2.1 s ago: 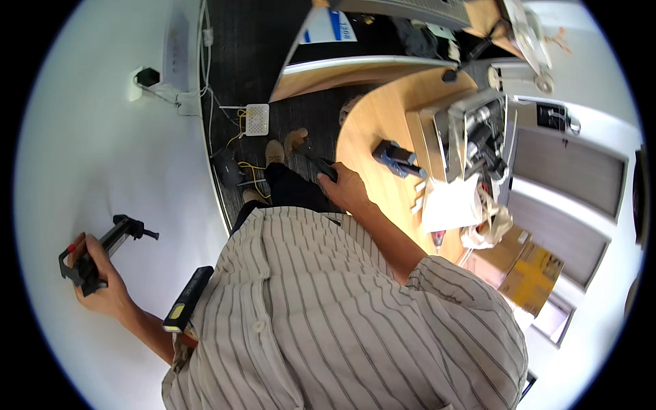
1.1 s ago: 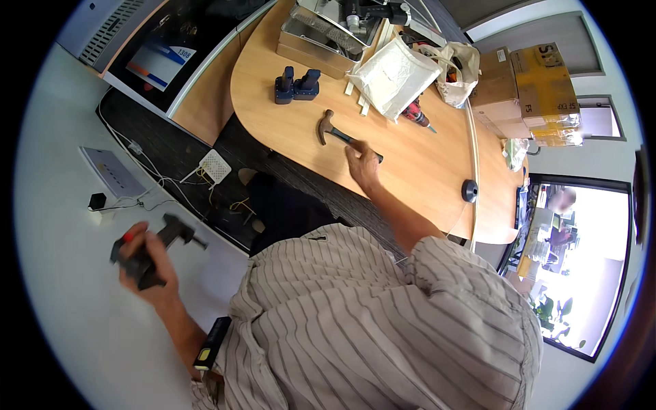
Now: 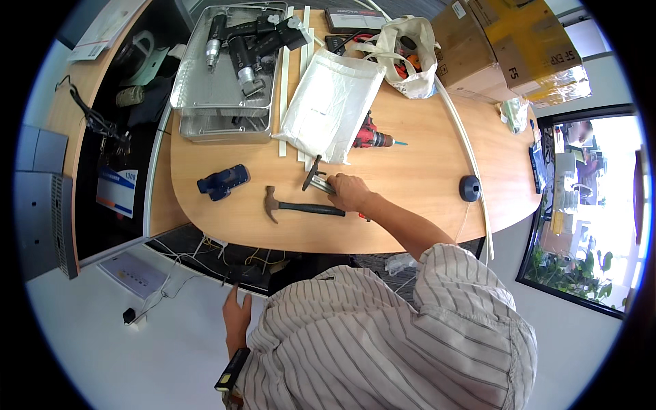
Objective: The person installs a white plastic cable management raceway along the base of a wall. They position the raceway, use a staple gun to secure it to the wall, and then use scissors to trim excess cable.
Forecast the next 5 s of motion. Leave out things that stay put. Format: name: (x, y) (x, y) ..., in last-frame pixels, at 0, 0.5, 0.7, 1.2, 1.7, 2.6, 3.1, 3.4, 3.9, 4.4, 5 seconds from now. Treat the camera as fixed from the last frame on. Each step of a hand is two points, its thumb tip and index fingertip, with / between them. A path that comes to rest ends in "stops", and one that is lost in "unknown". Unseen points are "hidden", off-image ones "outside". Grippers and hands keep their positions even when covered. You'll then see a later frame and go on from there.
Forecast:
red-handled scissors: hidden hidden hidden hidden hidden hidden (388, 40) (394, 45) (436, 30) (272, 237) (255, 293)
cream canvas tool bag: (406, 56) (406, 56) (406, 56) (409, 49) (403, 64) (410, 85) stops
left hand: (252, 298)/(239, 286) (253, 339)/(245, 334) (251, 331)/(242, 325) (243, 320)/(238, 315) (233, 316)/(231, 319) (242, 323)/(243, 323) (250, 332)/(252, 333) (249, 342)/(251, 342) (252, 342)/(251, 343) (252, 258)/(272, 249) (258, 320)/(249, 315)
right hand: (330, 196)/(332, 186) (327, 199)/(324, 189) (328, 198)/(326, 188) (375, 56)/(394, 49) (382, 104)/(387, 103) (374, 39)/(379, 36) (386, 47)/(390, 48) (387, 53)/(393, 53) (434, 31)/(432, 34) (276, 226)/(271, 219) (248, 300)/(250, 299)

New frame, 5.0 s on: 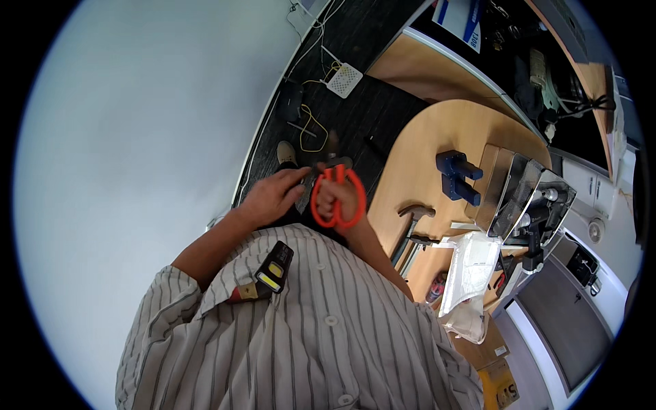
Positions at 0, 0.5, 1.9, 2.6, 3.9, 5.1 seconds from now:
red-handled scissors: (337, 188) (350, 135) (370, 99) (367, 104) (368, 100) (347, 59)
left hand: (298, 185)/(301, 169) (131, 80)/(131, 64) (131, 3)/(124, 9) outside/(123, 3) outside (260, 38)/(262, 33)
right hand: (330, 179)/(322, 172) (338, 127)/(346, 119) (358, 92)/(369, 89) (355, 100)/(366, 97) (356, 95)/(367, 91) (337, 56)/(346, 55)

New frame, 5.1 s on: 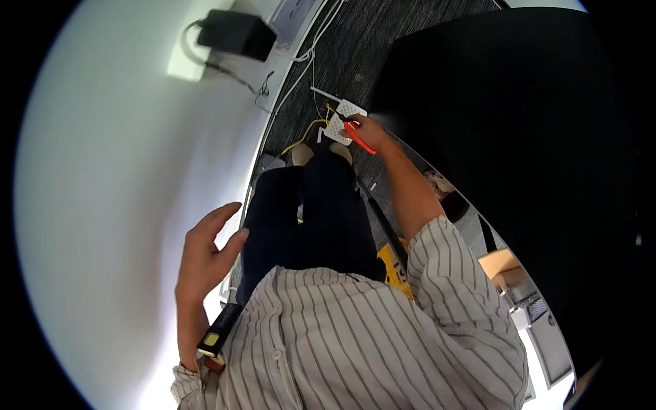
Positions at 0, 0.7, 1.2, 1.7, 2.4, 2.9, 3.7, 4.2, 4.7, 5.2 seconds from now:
red-handled scissors: (353, 131) (320, 80) (318, 73) (309, 77) (308, 72) (306, 74) (305, 76) (303, 81) stops
left hand: (237, 229)/(233, 202) (205, 181)/(200, 171) (194, 178)/(182, 168) (181, 185)/(164, 184) (191, 181)/(172, 183) (193, 181)/(172, 183) (194, 184)/(176, 183) (194, 180)/(176, 180) stops
right hand: (340, 133)/(350, 119) (313, 85)/(315, 76) (311, 79)/(315, 70) (300, 81)/(305, 76) (296, 75)/(302, 73) (293, 77)/(300, 73) (298, 77)/(303, 72) (298, 84)/(299, 77) stops

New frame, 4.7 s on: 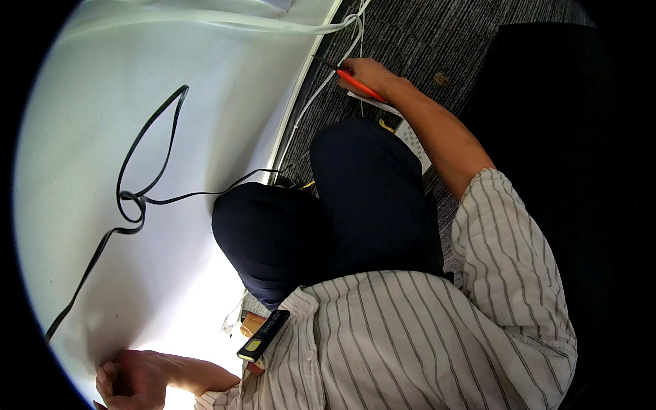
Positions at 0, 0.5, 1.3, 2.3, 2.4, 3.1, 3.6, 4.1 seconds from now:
red-handled scissors: (351, 79) (345, 77) (351, 77) (416, 71) stops
right hand: (342, 80)/(346, 70) (338, 79)/(344, 71) (346, 83)/(346, 68) (309, 57)/(318, 61) (312, 56)/(319, 60) (301, 60)/(307, 60) (314, 58)/(311, 57) (312, 52)/(314, 54)

